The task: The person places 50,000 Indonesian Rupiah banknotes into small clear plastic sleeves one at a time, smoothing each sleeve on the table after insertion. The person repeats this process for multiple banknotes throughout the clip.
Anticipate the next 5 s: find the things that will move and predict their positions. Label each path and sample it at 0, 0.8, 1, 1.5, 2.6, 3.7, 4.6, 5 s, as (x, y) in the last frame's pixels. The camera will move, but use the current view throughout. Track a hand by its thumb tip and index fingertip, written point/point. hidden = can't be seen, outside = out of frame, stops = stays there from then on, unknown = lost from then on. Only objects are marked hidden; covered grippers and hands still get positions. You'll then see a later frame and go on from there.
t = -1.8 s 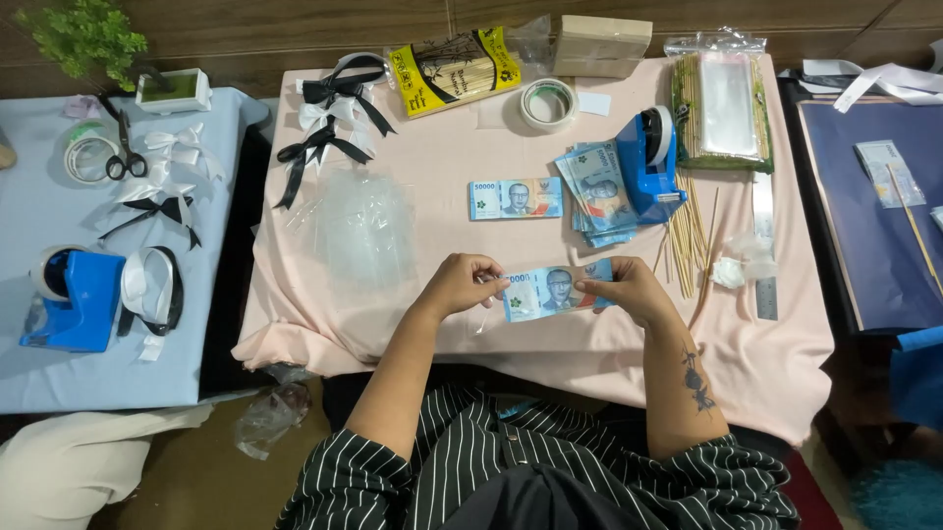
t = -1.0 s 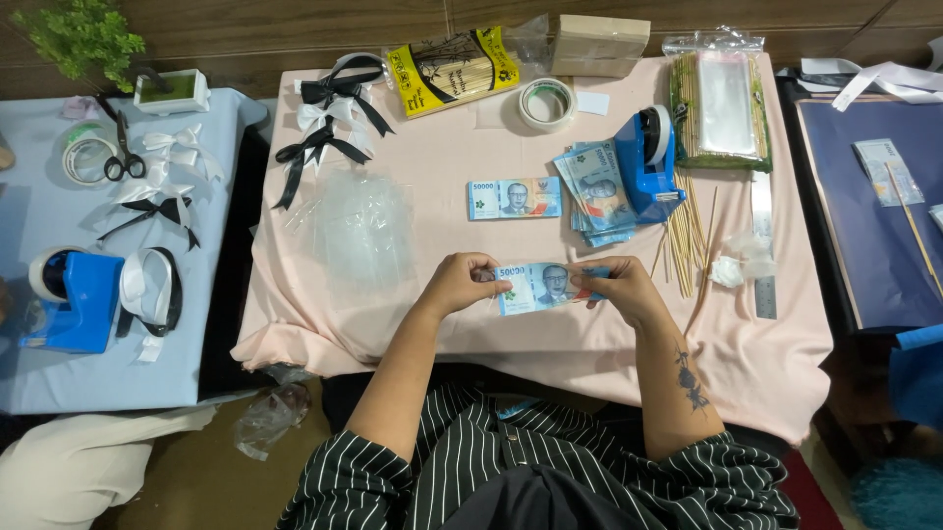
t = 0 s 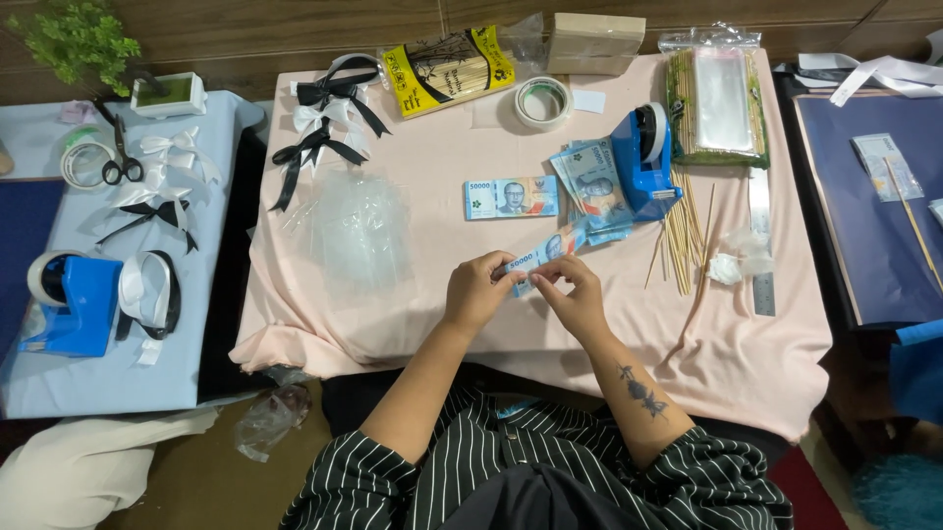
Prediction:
blue 50,000 rupiah banknote: (542, 261) (525, 268) (521, 271) (525, 261) (547, 285) (528, 288) (528, 258) (523, 261)
clear plastic sleeve: (511, 289) (518, 287) (518, 287) (515, 278) (498, 300) (505, 293) (522, 257) (520, 260)
left hand: (522, 275)/(518, 267) (526, 275)/(521, 262) (527, 276)/(522, 262) (521, 269)/(521, 243) (512, 291)/(510, 266) (522, 291)/(510, 251) (513, 271)/(470, 230) (523, 275)/(502, 258)
right hand: (529, 277)/(533, 274) (528, 281)/(529, 267) (528, 284)/(530, 277) (541, 284)/(541, 274) (578, 285)/(573, 276) (545, 289)/(543, 286) (545, 269)/(552, 268) (539, 271)/(547, 271)

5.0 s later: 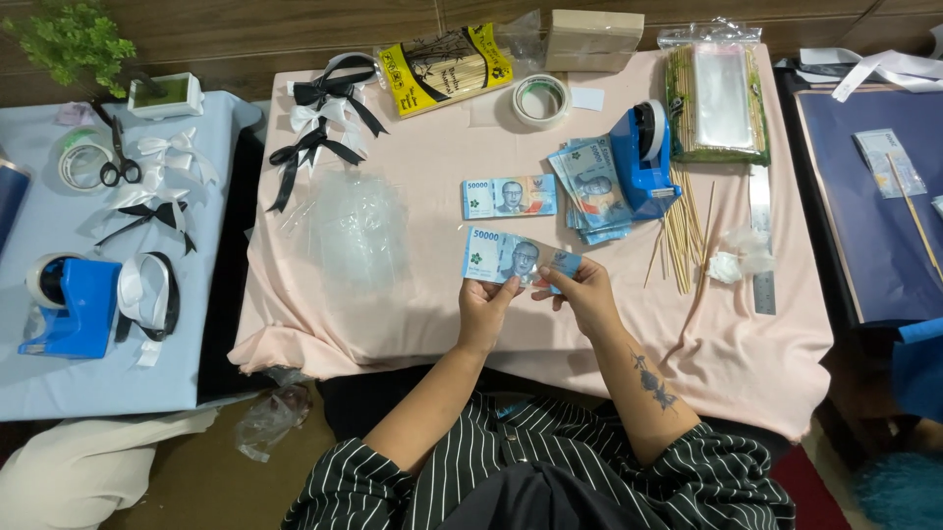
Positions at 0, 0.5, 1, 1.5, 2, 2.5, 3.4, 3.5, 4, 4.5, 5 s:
blue 50,000 rupiah banknote: (520, 261) (505, 260) (502, 261) (527, 258) (516, 261) (509, 286) (500, 291) stops
clear plastic sleeve: (517, 259) (505, 260) (504, 261) (528, 258) (520, 261) (513, 286) (509, 291) (509, 291) (507, 292) stops
left hand: (520, 274)/(499, 257) (528, 281)/(507, 269) (538, 291)/(522, 273) (495, 276)/(480, 257) (478, 267)/(472, 264) (451, 282)/(466, 287) (521, 304)/(527, 285) (521, 305)/(528, 284) (528, 301)/(532, 281) stops
right hand: (536, 270)/(545, 270) (534, 279)/(545, 274) (542, 274)/(553, 274) (570, 267)/(582, 264) (595, 255)/(578, 256) (563, 279)/(556, 282) (584, 274)/(578, 266) (587, 300)/(588, 293) (572, 303)/(565, 294) (560, 298)/(556, 291) (553, 301)/(550, 290)

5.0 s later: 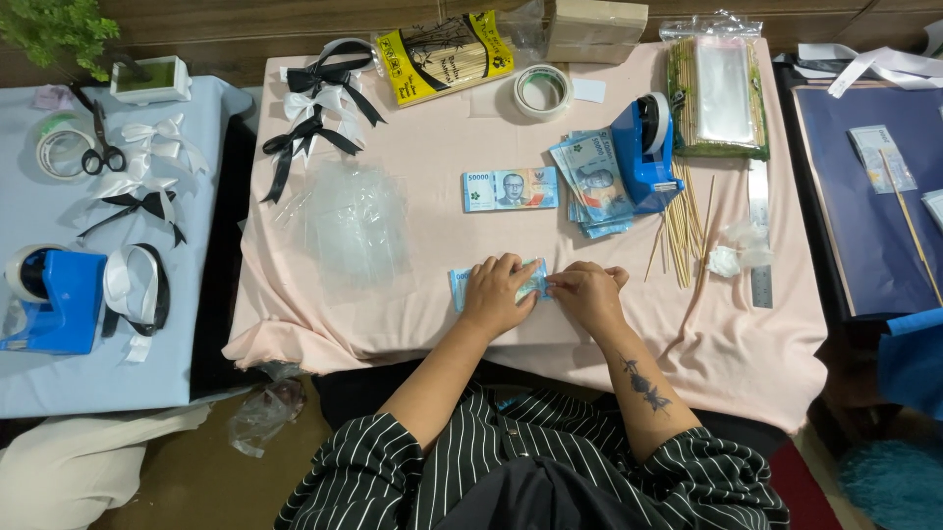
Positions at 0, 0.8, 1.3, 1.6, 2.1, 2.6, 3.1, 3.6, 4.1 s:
left hand: (533, 295)/(535, 265) (536, 297)/(538, 261) (538, 296)/(536, 261) (536, 296)/(537, 258) (522, 293)/(533, 268) (524, 293)/(534, 265) (524, 294)/(534, 264) (524, 293)/(534, 264) (510, 310)/(517, 293)
right hand: (553, 292)/(550, 281) (553, 293)/(547, 279) (551, 295)/(543, 280) (552, 293)/(543, 278) (550, 294)/(543, 275) (549, 298)/(542, 277) (561, 311)/(546, 295) (568, 305)/(544, 301) (539, 316)/(540, 295)

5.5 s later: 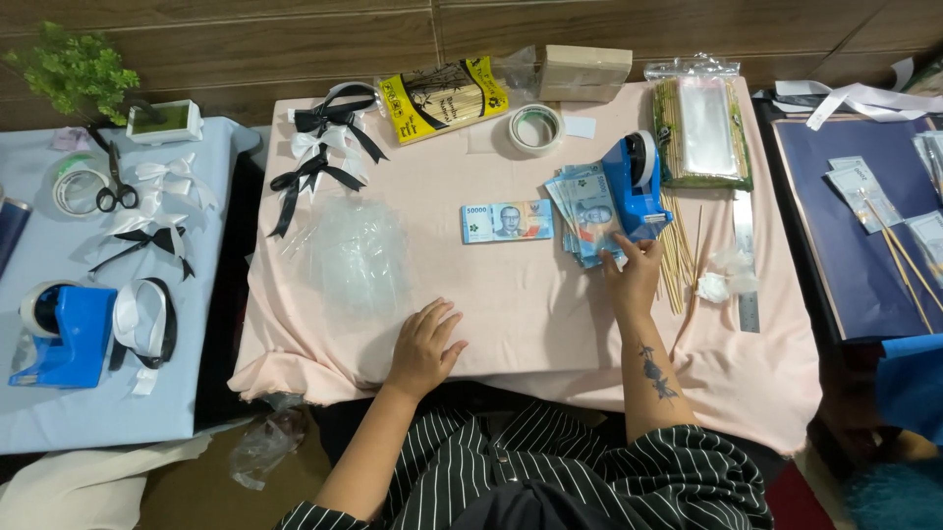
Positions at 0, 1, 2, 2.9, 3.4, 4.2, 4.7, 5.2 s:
clear plastic sleeve: hidden hidden hidden hidden (387, 271) (479, 282) (498, 292) (511, 286)
left hand: (466, 340)/(460, 314) (474, 378)/(456, 320) (479, 380)/(459, 321) (408, 290)/(407, 269) (407, 286)/(406, 287) (483, 312)/(474, 313) (501, 306)/(489, 270) (505, 299)/(504, 281)
right hand: (606, 252)/(618, 235) (573, 266)/(593, 245) (561, 275)/(578, 252) (559, 275)/(571, 250) (560, 274)/(572, 254) (568, 269)/(573, 254) (520, 292)/(521, 286) (544, 252)/(517, 271)

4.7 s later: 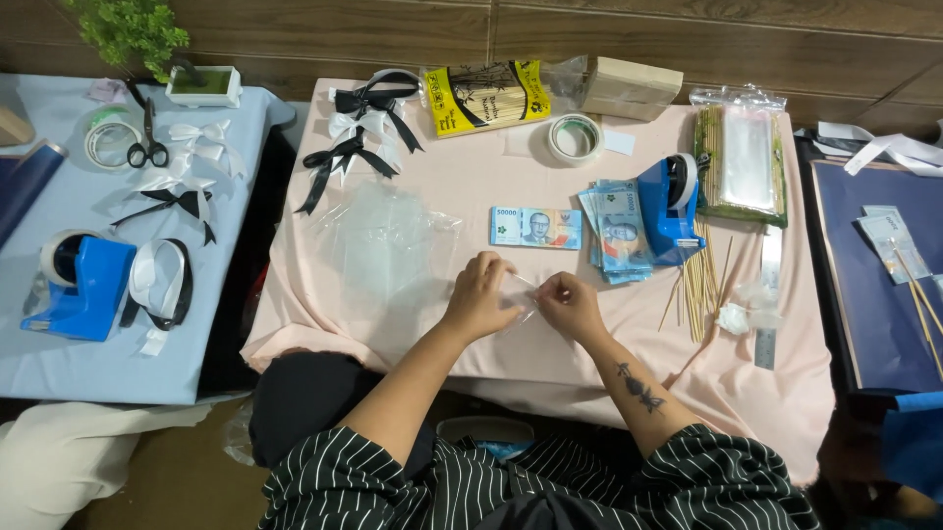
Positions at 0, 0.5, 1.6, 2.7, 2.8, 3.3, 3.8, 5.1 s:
clear plastic sleeve: (517, 297) (533, 294) (537, 296) (531, 295) (536, 283) (524, 290) (511, 300) (477, 298)
blue 50,000 rupiah banknote: (536, 227) (536, 227) (536, 227) (536, 227) (536, 227) (536, 227) (536, 227) (567, 305)
left hand: (520, 312)/(512, 275) (527, 305)/(527, 288) (529, 301)/(522, 295) (494, 292)/(494, 281) (492, 290)/(489, 280) (522, 304)/(523, 254) (500, 290)/(502, 286) (503, 280)/(497, 272)
right hand: (538, 301)/(539, 294) (570, 263)/(540, 279) (553, 282)/(531, 292) (582, 283)/(586, 282) (588, 278)/(593, 278) (540, 298)/(543, 296) (551, 279)/(553, 267) (588, 296)/(583, 279)

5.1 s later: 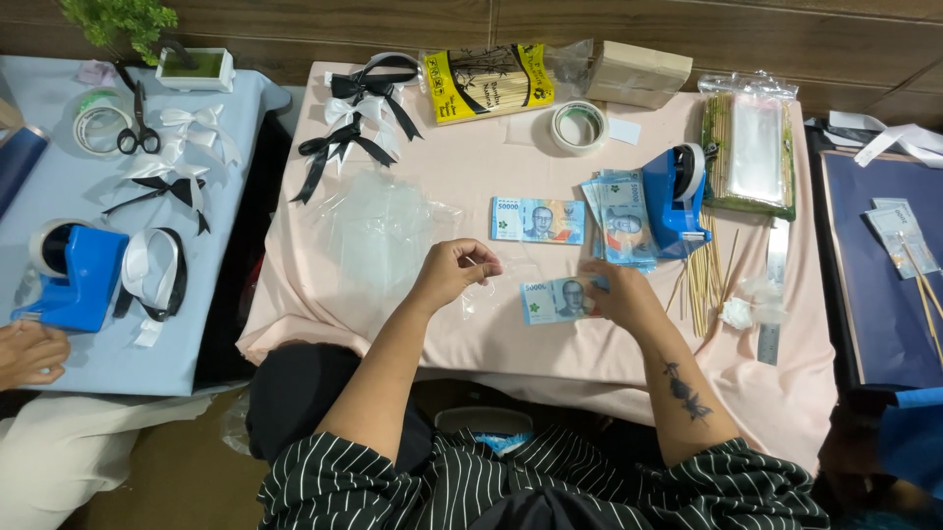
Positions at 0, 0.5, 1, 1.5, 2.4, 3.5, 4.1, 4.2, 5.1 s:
clear plastic sleeve: (477, 291) (474, 294) (481, 309) (487, 307) (507, 270) (518, 265) (518, 267) (516, 265) (508, 262)
blue 50,000 rupiah banknote: (569, 297) (574, 263) (568, 290) (566, 292) (541, 271) (524, 265) (526, 267) (523, 265) (509, 262)
left hand: (503, 273)/(497, 265) (502, 272)/(496, 263) (503, 289)/(502, 284) (501, 292)/(502, 288) (525, 274)/(509, 247) (510, 266)/(486, 245) (523, 267)/(499, 248) (513, 269)/(496, 239) (520, 267)/(504, 256)
right hand: (590, 289)/(585, 271) (598, 265)/(600, 252) (589, 284)/(586, 271) (584, 285)/(583, 274) (563, 272)/(564, 261) (551, 278)/(578, 257) (544, 279)/(561, 264) (554, 275)/(567, 252) (549, 280)/(554, 274)

